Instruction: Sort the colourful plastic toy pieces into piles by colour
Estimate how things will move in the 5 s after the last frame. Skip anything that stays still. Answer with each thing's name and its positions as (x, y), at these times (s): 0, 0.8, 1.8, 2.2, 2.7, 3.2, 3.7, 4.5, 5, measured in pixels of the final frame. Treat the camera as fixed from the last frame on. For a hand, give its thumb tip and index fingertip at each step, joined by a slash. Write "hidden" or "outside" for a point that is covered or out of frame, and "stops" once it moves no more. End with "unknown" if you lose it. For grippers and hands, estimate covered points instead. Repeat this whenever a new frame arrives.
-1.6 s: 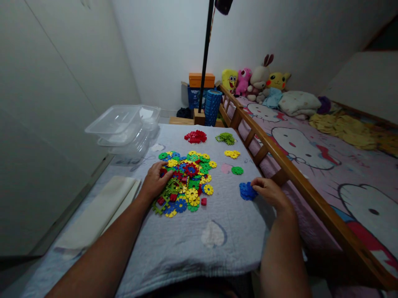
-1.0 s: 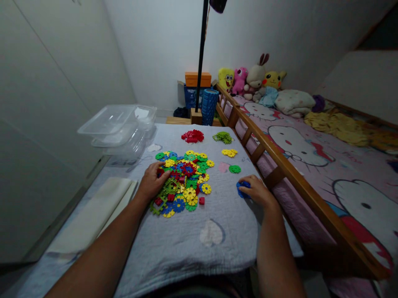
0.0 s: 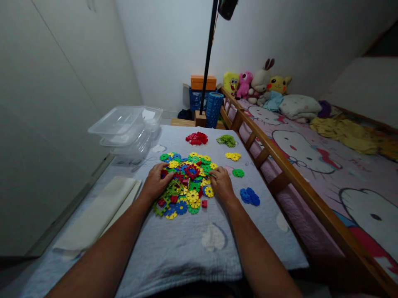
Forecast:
green flower-shaped plastic piece: (210, 176) (246, 175) stops
yellow flower-shaped plastic piece: (214, 166) (214, 166) (215, 169) (216, 169) (236, 154) (238, 155) (238, 155) (238, 155) hidden
yellow flower-shaped plastic piece: hidden hidden hidden hidden hidden hidden hidden (210, 178) (233, 158)
right hand: (213, 176)/(207, 174) (251, 174)/(249, 171) (218, 175)/(213, 172) (218, 171)/(216, 163) (235, 156)/(233, 150) (243, 180)/(244, 174) (241, 198)/(239, 195) (211, 182)/(210, 178) (236, 159)/(235, 158)

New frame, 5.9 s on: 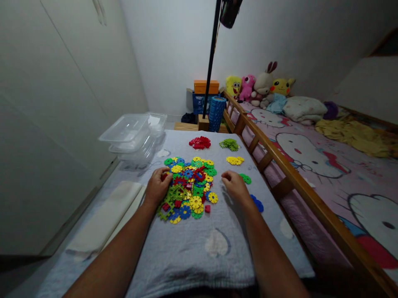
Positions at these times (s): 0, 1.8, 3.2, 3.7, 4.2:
yellow flower-shaped plastic piece: (213, 198) (246, 165) stops
yellow flower-shaped plastic piece: hidden hidden (209, 163) (233, 156) (244, 161)
right hand: (224, 179)/(222, 178) (250, 162)/(249, 161) (213, 165)/(210, 164) (234, 155)/(234, 155) (242, 159)/(242, 159)

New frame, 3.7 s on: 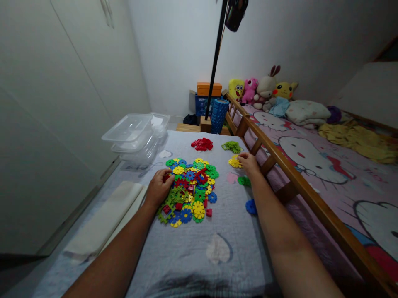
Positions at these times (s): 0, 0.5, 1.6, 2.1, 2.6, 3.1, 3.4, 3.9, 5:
yellow flower-shaped plastic piece: (236, 158) (246, 164) hidden hidden hidden hidden hidden hidden hidden
green flower-shaped plastic piece: hidden hidden (227, 167) (254, 179) (253, 180) (252, 181) hidden hidden hidden
green flower-shaped plastic piece: hidden hidden hidden (215, 175) (215, 175) (216, 174) (226, 172) (243, 178) (245, 180)
right hand: (236, 157)/(236, 158) (244, 162)/(245, 162) (228, 168)/(230, 165) (255, 179)/(255, 177) (237, 174)/(236, 173) (216, 177)/(216, 174) (229, 172)/(228, 172) (243, 180)/(241, 180) (216, 177)/(215, 175)

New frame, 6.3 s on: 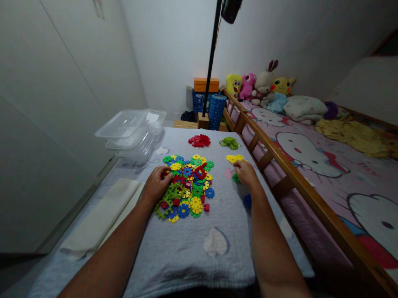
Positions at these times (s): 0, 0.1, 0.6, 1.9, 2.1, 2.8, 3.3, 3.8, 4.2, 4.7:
green flower-shaped plastic piece: (210, 164) (210, 164) (210, 168) (234, 173) (234, 173) (234, 173) (234, 173) (234, 173) hidden hidden
green flower-shaped plastic piece: hidden hidden hidden (207, 168) (207, 168) (210, 170) (243, 169) (243, 174) (243, 174) hidden
right hand: (236, 168)/(231, 167) (226, 170)/(221, 166) (214, 172)/(210, 167) (235, 167)/(232, 167) (218, 170)/(213, 166) (212, 172)/(210, 171) (246, 165)/(242, 164) (247, 168)/(244, 167) (213, 171)/(209, 169) (208, 166)/(204, 165)

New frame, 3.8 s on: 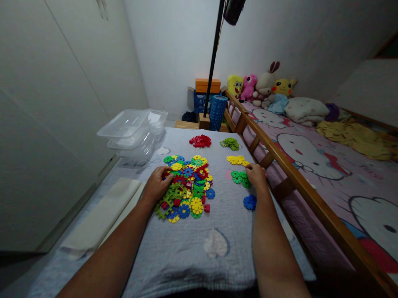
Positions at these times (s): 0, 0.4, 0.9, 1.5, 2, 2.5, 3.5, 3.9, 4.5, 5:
red plastic piece: (203, 167) (203, 167) (207, 165) (207, 145) (204, 145) hidden hidden hidden hidden hidden
red plastic piece: hidden (203, 174) (203, 174) (203, 174) (203, 174) (204, 174) (201, 141) hidden hidden hidden
right hand: (247, 169)/(244, 168) (214, 172)/(209, 169) (209, 167)/(205, 166) (206, 146)/(210, 145) (209, 148)/(210, 147) (206, 176)/(203, 173) (200, 140)/(203, 137) (204, 154)/(202, 154) (207, 167)/(203, 162) (205, 173)/(206, 172)

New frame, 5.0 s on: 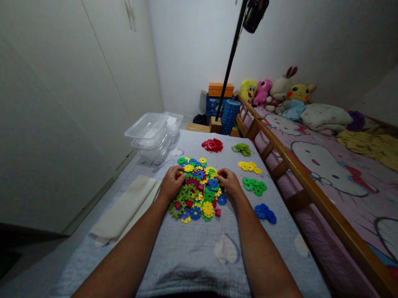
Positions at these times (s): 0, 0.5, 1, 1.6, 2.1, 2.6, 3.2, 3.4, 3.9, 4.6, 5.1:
yellow flower-shaped plastic piece: (215, 175) (215, 175) (226, 166) (251, 165) (252, 165) hidden hidden hidden hidden hidden hidden
heap of mixed-colour plastic pieces: (197, 189) (197, 189) (197, 189) (197, 189) (197, 189) (197, 189) (197, 189) (197, 189) (197, 185) (200, 185) (199, 179)
left hand: (185, 174)/(185, 171) (185, 174)/(185, 171) (185, 174)/(185, 171) (186, 175)/(185, 172) (186, 175)/(186, 172) (185, 175)/(186, 172) (184, 171)/(185, 170) (184, 171)/(184, 169) (192, 178)/(191, 172) (185, 228)/(184, 185) (201, 201)/(194, 176)
right hand: (217, 177)/(217, 176) (217, 178)/(218, 176) (229, 167)/(230, 167) (255, 165)/(254, 165) (215, 175)/(211, 167) (214, 171)/(216, 173) (205, 172)/(201, 169) (202, 181)/(199, 174) (198, 197)/(191, 185) (212, 217)/(218, 185) (206, 199)/(204, 182)

